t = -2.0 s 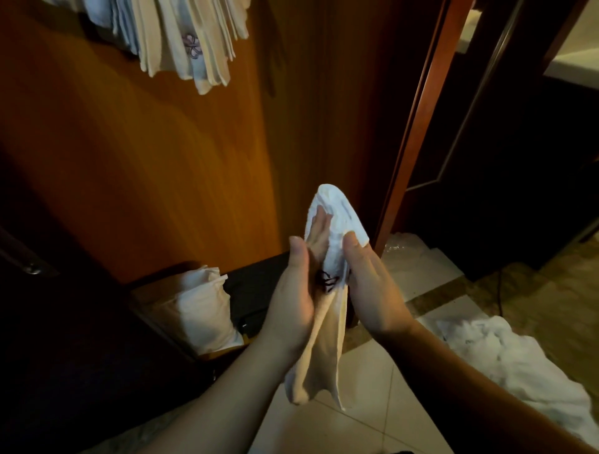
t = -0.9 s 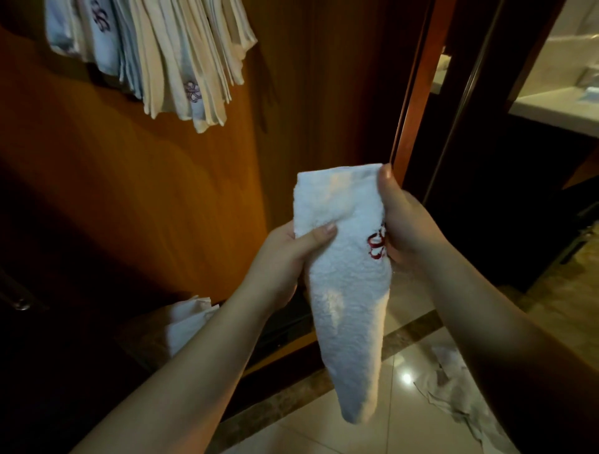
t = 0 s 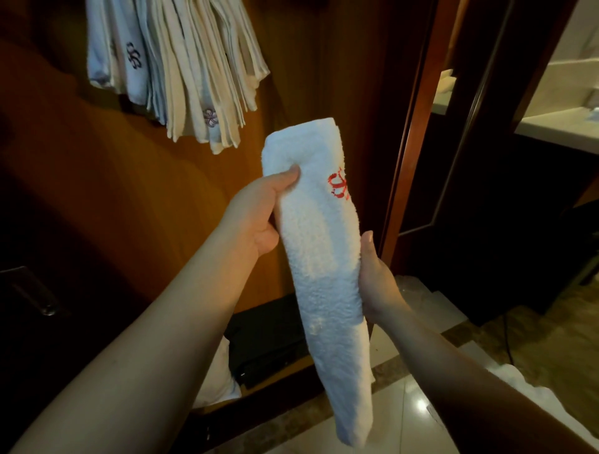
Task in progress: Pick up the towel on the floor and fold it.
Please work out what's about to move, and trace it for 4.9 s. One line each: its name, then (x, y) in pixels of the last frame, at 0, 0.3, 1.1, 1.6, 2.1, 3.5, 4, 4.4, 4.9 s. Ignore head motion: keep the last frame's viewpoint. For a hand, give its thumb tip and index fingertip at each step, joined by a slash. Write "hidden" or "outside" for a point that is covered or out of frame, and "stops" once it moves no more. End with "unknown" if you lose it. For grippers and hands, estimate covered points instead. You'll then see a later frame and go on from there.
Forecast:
white towel with red flower logo: (325, 276) (324, 266) (320, 262) (316, 280) (319, 265) (330, 70) (334, 46) (360, 51) (301, 143)
left hand: (303, 176)/(298, 180) (315, 152)/(303, 159) (300, 143)/(285, 150) (276, 191)/(262, 194) (233, 188)/(260, 195) (263, 158)/(279, 154) (318, 206)/(270, 181) (242, 212)/(246, 210) (175, 154)/(170, 137)
right hand: (365, 237)/(325, 254) (352, 235)/(319, 239) (327, 262)/(312, 267) (320, 263)/(298, 255) (318, 221)/(294, 223) (366, 35)/(372, 60) (364, 5)/(364, 32) outside/(408, 26) (413, 102)/(401, 124)

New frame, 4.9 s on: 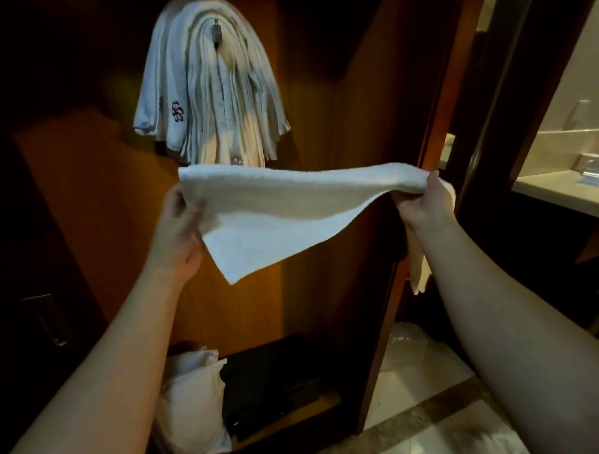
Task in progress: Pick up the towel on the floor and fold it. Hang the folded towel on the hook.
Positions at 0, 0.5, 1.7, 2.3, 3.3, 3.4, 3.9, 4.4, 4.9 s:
white towel with red flower logo: (323, 197) (327, 228) (339, 220) (331, 162) (253, 90) (245, 90) (228, 37) outside outside
left hand: (214, 202)/(209, 187) (212, 250)/(208, 241) (245, 317)/(244, 303) (279, 335)/(279, 332) (179, 110)/(187, 115) (169, 97)/(176, 101) (122, 8)/(148, 36) outside outside/(175, 1)
right hand: (422, 167)/(410, 183) (408, 203)/(396, 213) (402, 192)/(387, 197) (372, 137)/(358, 150) (323, 80)/(329, 97) (322, 87)/(328, 103) (316, 48)/(317, 65) outside/(273, 4) (276, 16)/(271, 34)

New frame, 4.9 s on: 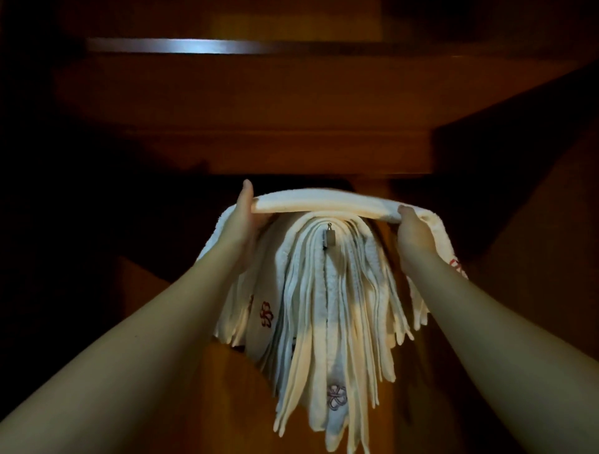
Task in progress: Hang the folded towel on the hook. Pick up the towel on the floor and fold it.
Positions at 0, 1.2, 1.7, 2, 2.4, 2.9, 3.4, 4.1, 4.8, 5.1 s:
white towel with red flower logo: (323, 200) (311, 205) (311, 204) (311, 206) (306, 206) outside stops
left hand: (250, 183)/(286, 207) (257, 262)/(271, 275) (225, 247)/(215, 247) (261, 258)/(281, 288) (234, 302)/(233, 317) outside unknown
right hand: (397, 207)/(388, 221) (378, 257)/(375, 277) (409, 244)/(404, 246) (368, 284)/(362, 296) (408, 295)/(399, 309) outside unknown

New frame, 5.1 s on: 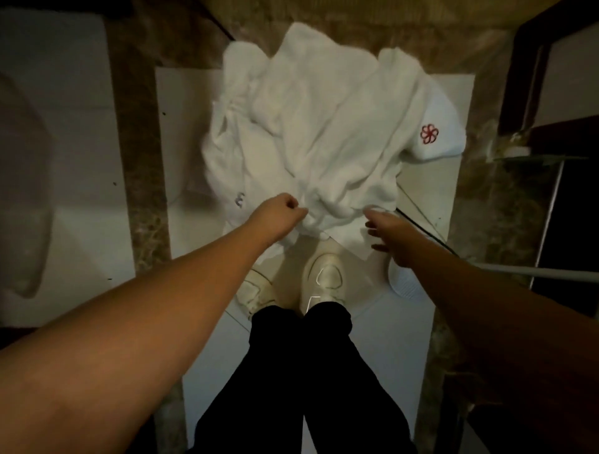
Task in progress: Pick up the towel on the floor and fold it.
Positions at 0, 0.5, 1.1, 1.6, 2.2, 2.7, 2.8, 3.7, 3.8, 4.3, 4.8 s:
white towel with red flower logo: (365, 145) (362, 146) (379, 158) hidden hidden hidden hidden hidden hidden hidden hidden
left hand: (307, 210)/(298, 208) (316, 195)/(311, 199) (254, 138)/(257, 152) unknown
right hand: (361, 209)/(364, 218) (364, 195)/(366, 203) (491, 181)/(474, 180) unknown

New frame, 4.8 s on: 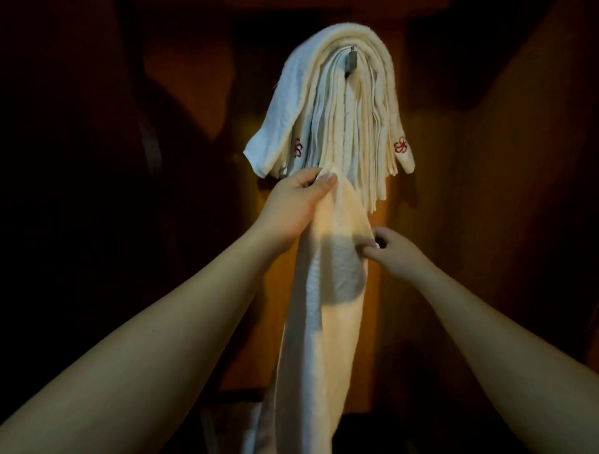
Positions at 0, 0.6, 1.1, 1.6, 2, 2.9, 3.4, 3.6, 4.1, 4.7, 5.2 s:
white towel with red flower logo: (323, 314) (354, 297) (374, 281) (366, 308) (408, 297) (370, 300) (351, 300) (356, 303) (393, 281) (376, 326) (352, 365)
left hand: (329, 176)/(340, 176) (332, 152)/(333, 151) (319, 134)/(311, 139) (328, 138)/(328, 145) (369, 148)/(385, 156) (375, 148)/(391, 149) (312, 170)/(327, 171) (304, 168)/(319, 172) (317, 157)/(332, 155) (329, 194)/(346, 195) (299, 259)/(312, 265)
right hand: (356, 248)/(361, 246) (376, 265)/(381, 258) (423, 259)/(430, 264) (428, 203)/(423, 190) (389, 182)/(390, 159) (396, 190)/(397, 195) (429, 212)/(443, 215) (430, 206)/(440, 206) (483, 146)/(487, 127) (450, 244)/(425, 239) (404, 274)/(391, 278)

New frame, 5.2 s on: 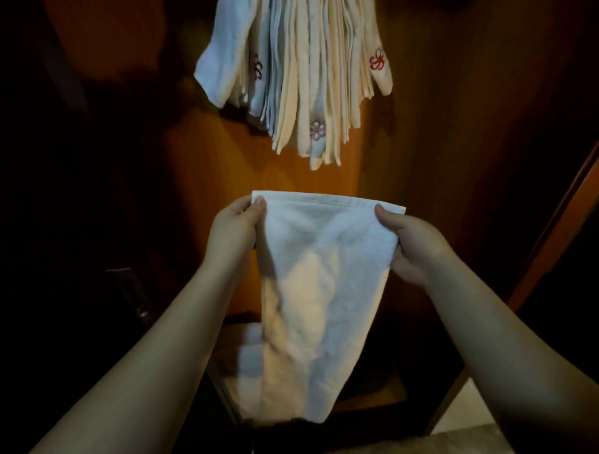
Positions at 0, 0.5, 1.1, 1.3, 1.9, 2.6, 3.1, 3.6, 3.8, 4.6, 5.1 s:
white towel with red flower logo: (318, 295) (342, 332) (342, 349) (341, 330) (363, 288) (370, 259) (333, 231) (348, 232) (347, 237) (362, 196) (356, 51)
left hand: (263, 199)/(277, 204) (329, 260)/(349, 256) (349, 270)/(357, 246) (333, 267)/(363, 253) (314, 213)/(321, 199) (363, 158)/(367, 157) (314, 95)/(309, 104) (326, 56)/(320, 68) (322, 80)/(310, 91) (280, 65)/(309, 111) (336, 100)/(415, 136)
right hand: (370, 208)/(358, 212) (352, 248)/(328, 253) (359, 243)/(334, 227) (338, 254)/(341, 222) (377, 176)/(350, 174) (432, 109)/(360, 141) (342, 254)/(333, 251) (361, 256)/(331, 244) (391, 242)/(344, 234) (426, 95)/(374, 100) outside

